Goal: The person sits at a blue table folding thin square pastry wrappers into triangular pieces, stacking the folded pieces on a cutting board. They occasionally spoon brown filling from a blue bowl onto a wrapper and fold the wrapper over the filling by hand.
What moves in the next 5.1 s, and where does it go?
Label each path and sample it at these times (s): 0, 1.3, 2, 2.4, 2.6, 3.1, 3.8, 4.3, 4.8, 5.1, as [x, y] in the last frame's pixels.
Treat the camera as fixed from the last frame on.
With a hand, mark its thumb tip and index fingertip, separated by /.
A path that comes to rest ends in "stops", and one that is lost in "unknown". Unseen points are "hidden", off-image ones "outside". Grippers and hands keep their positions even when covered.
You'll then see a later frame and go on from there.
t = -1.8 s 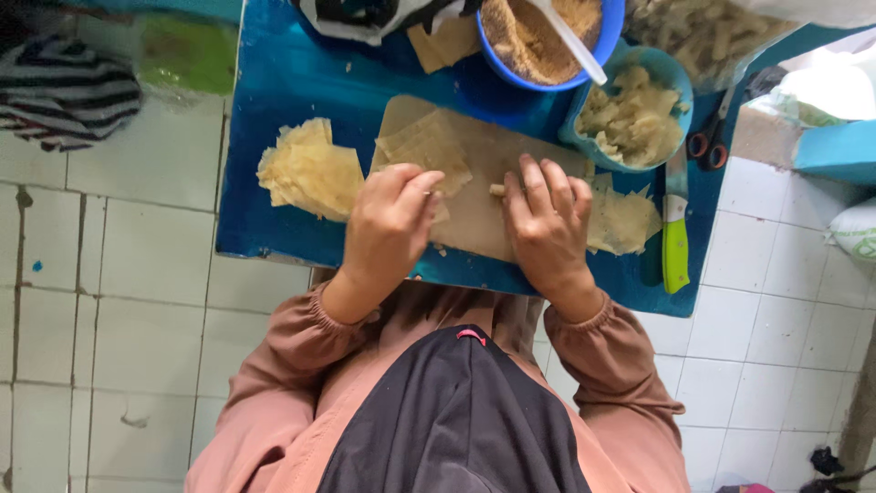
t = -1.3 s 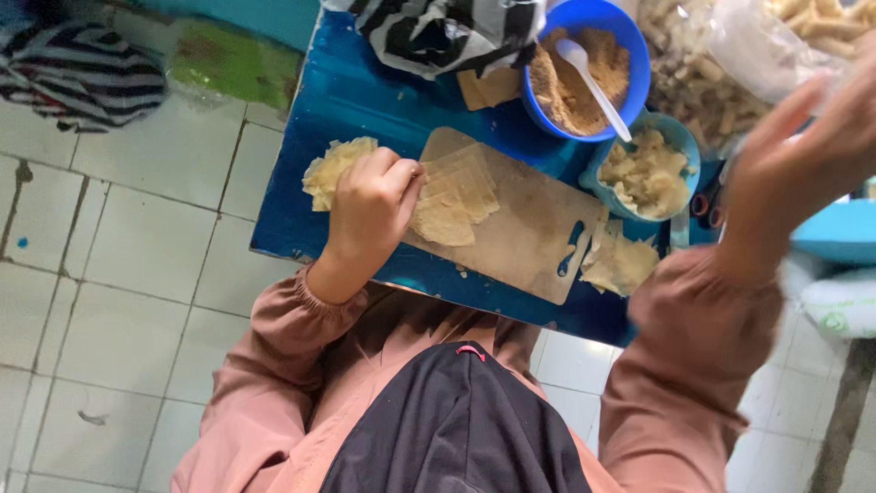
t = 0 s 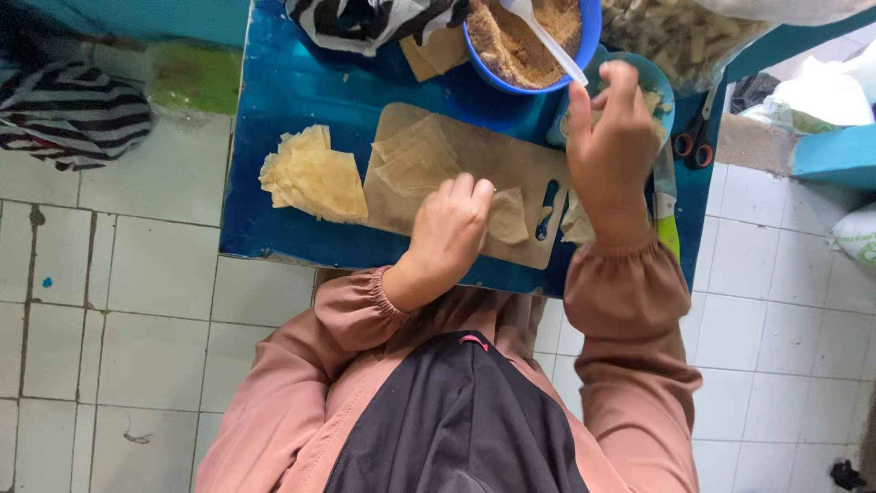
white plastic spoon: [546, 37] [554, 24] [569, 169] [528, 236] [532, 236] [579, 30] outside stops
left hand: [477, 207]/[480, 200] [476, 221]/[466, 220] [473, 225]/[460, 223] [477, 220]/[470, 216] [479, 221]/[473, 217] [487, 225]/[480, 220] [486, 228]/[476, 222] [484, 231]/[488, 223] [471, 238]/[484, 225] [483, 222]/[481, 215]
right hand: [582, 93]/[605, 71] [589, 3]/[570, 11] [638, 173]/[619, 171] [568, 265]/[565, 258] [571, 261]/[567, 254] [638, 63]/[627, 37] [512, 229]/[521, 228] [502, 226]/[507, 218] stops

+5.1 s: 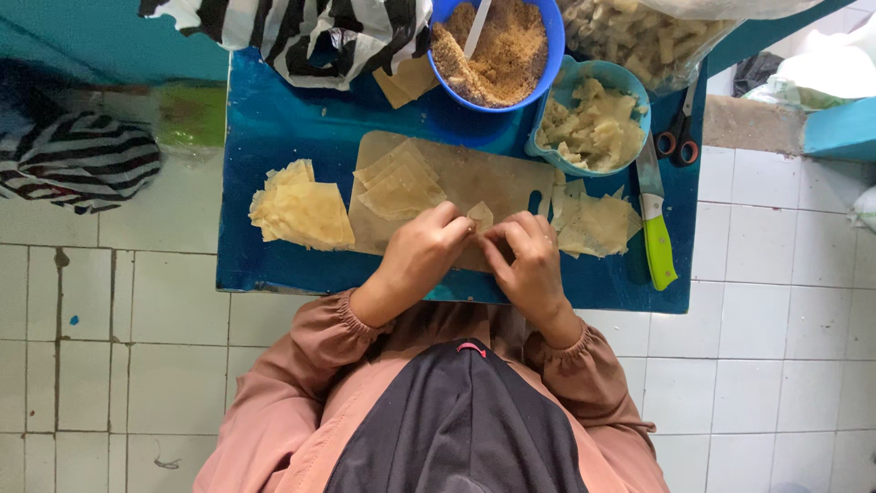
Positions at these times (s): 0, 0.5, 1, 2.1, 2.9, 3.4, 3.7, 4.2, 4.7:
white plastic spoon: [480, 19] [480, 19] [480, 19] [480, 19] [480, 19] [480, 19] [480, 19] [482, 10] [522, 10]
thin pastry wrapper: hidden hidden hidden hidden [408, 187] [453, 206] [486, 218] stops
left hand: [470, 237]/[467, 231] [469, 230]/[461, 225] [468, 232]/[463, 225] [411, 202]/[408, 194] [370, 172]/[362, 171] [379, 170]/[369, 169] [449, 216]/[444, 201] [476, 227]/[467, 220] [469, 225]/[472, 208]
right hand: [486, 244]/[492, 238] [491, 234]/[494, 229] [487, 233]/[492, 225] [490, 215]/[489, 203] [555, 129]/[549, 131] [488, 247]/[475, 230] [525, 260]/[504, 233] outside outside

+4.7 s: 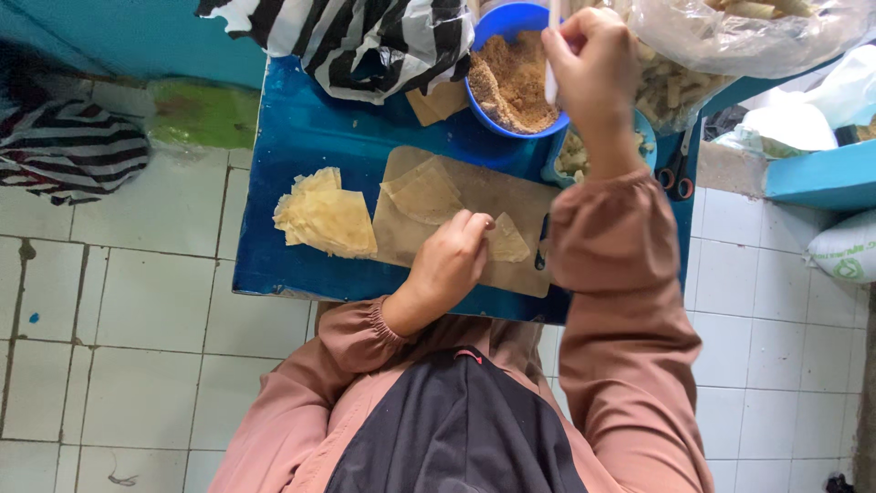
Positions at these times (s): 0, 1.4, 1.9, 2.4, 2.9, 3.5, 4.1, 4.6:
white plastic spoon: [553, 48] [591, 172] [507, 259] [556, 95] [542, 92] stops
left hand: [483, 242]/[489, 226] [473, 242]/[476, 222] [471, 239]/[478, 212] [481, 242]/[487, 224] [487, 249]/[482, 238] [485, 250]/[491, 223] [481, 259]/[490, 248] [490, 240]/[486, 236]
right hand: [542, 22]/[559, 31] [639, 166]/[619, 167] [525, 299]/[520, 288] [569, 107]/[576, 108] [516, 252]/[526, 253] [506, 242]/[509, 235] stops

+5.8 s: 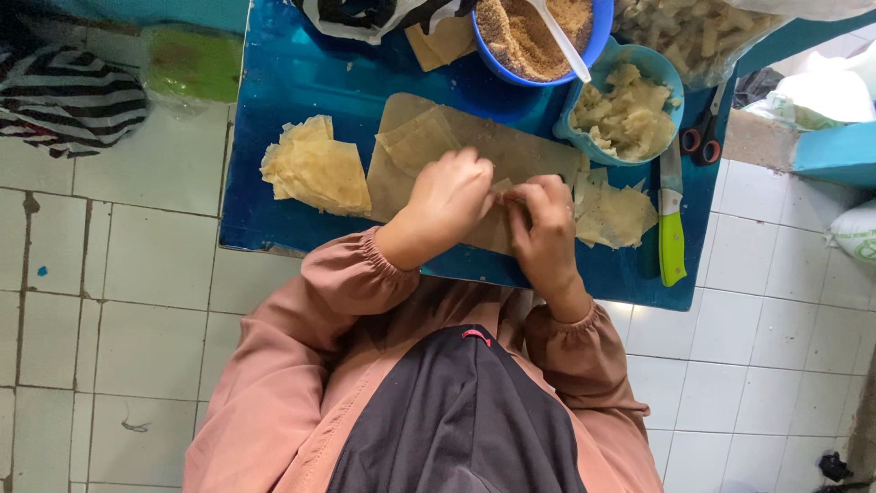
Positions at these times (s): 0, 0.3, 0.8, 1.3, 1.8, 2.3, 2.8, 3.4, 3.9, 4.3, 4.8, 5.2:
white plastic spoon: [560, 37] [560, 37] [560, 37] [560, 37] [560, 37] [560, 37] [560, 36] outside outside [606, 50] [609, 53] [601, 62]
thin pastry wrapper: [502, 190] [504, 189] [507, 180] outside hidden hidden hidden hidden hidden hidden hidden hidden
thin pastry wrapper: hidden hidden [430, 147] [430, 147] [430, 151] [498, 190] [505, 197] [499, 194] stops
left hand: [492, 194]/[481, 182] [468, 175]/[458, 163] [401, 162]/[390, 144] [397, 138]/[388, 128] [402, 136]/[388, 131] [468, 197]/[453, 187] [484, 209]/[480, 188] [477, 197]/[482, 174] [475, 194]/[479, 174] [463, 195]/[467, 172] stops
right hand: [508, 201]/[510, 196] [507, 198]/[510, 190] [510, 195]/[513, 173] outside [462, 199]/[452, 179] [547, 187]/[538, 157] [572, 72]/[571, 57] outside outside [649, 37]/[626, 36] [654, 43]/[631, 42] [631, 50]/[613, 53]

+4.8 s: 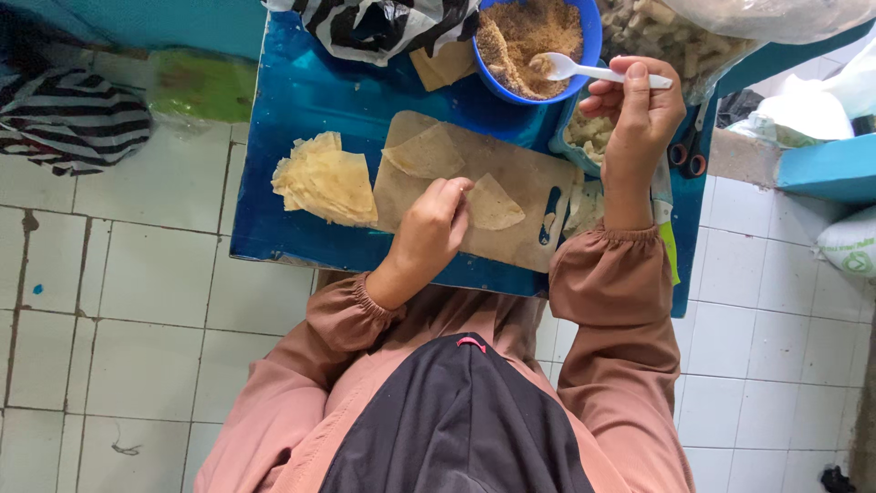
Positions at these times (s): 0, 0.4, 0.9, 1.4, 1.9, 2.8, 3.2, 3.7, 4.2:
white plastic spoon: [600, 74] [593, 82] [619, 120] [520, 234] [573, 165] [552, 58] stops
left hand: [465, 205]/[469, 183] [464, 205]/[469, 184] [464, 210]/[468, 186] [463, 209]/[469, 186] [471, 207]/[478, 183] [483, 213]/[478, 202] [481, 217]/[479, 184] stops
right hand: [641, 65]/[620, 64] [621, 71]/[604, 74] [671, 118]/[649, 118] [537, 254]/[534, 245] [577, 201]/[588, 199] [518, 211]/[521, 198] [516, 204]/[521, 175] [492, 211]/[499, 202] [517, 201]/[512, 185]

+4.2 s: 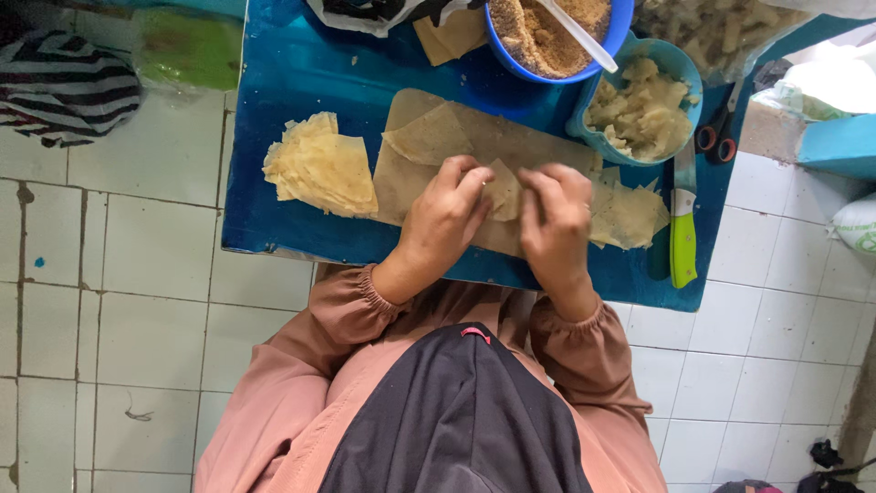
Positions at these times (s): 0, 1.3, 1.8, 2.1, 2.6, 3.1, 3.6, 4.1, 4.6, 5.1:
thin pastry wrapper: [501, 190] [501, 192] [499, 190] [499, 186] [497, 186] [497, 181] [498, 187] [501, 178] [717, 31] hidden
left hand: [486, 200]/[489, 173] [488, 205]/[500, 174] [478, 208]/[490, 193] [476, 216]/[488, 203] [482, 211]/[479, 198] [483, 183]/[489, 174] [479, 206]/[490, 191] [463, 188]/[485, 141] [394, 143]/[394, 105] [403, 140]/[391, 119]
right hand: [528, 189]/[523, 171] [510, 201]/[518, 185] [513, 221]/[510, 210] [507, 198]/[512, 196] [504, 211]/[508, 198] [503, 202]/[507, 189] [507, 204]/[509, 193] [502, 205]/[501, 174] [723, 75]/[725, 61] [471, 184]/[462, 161]

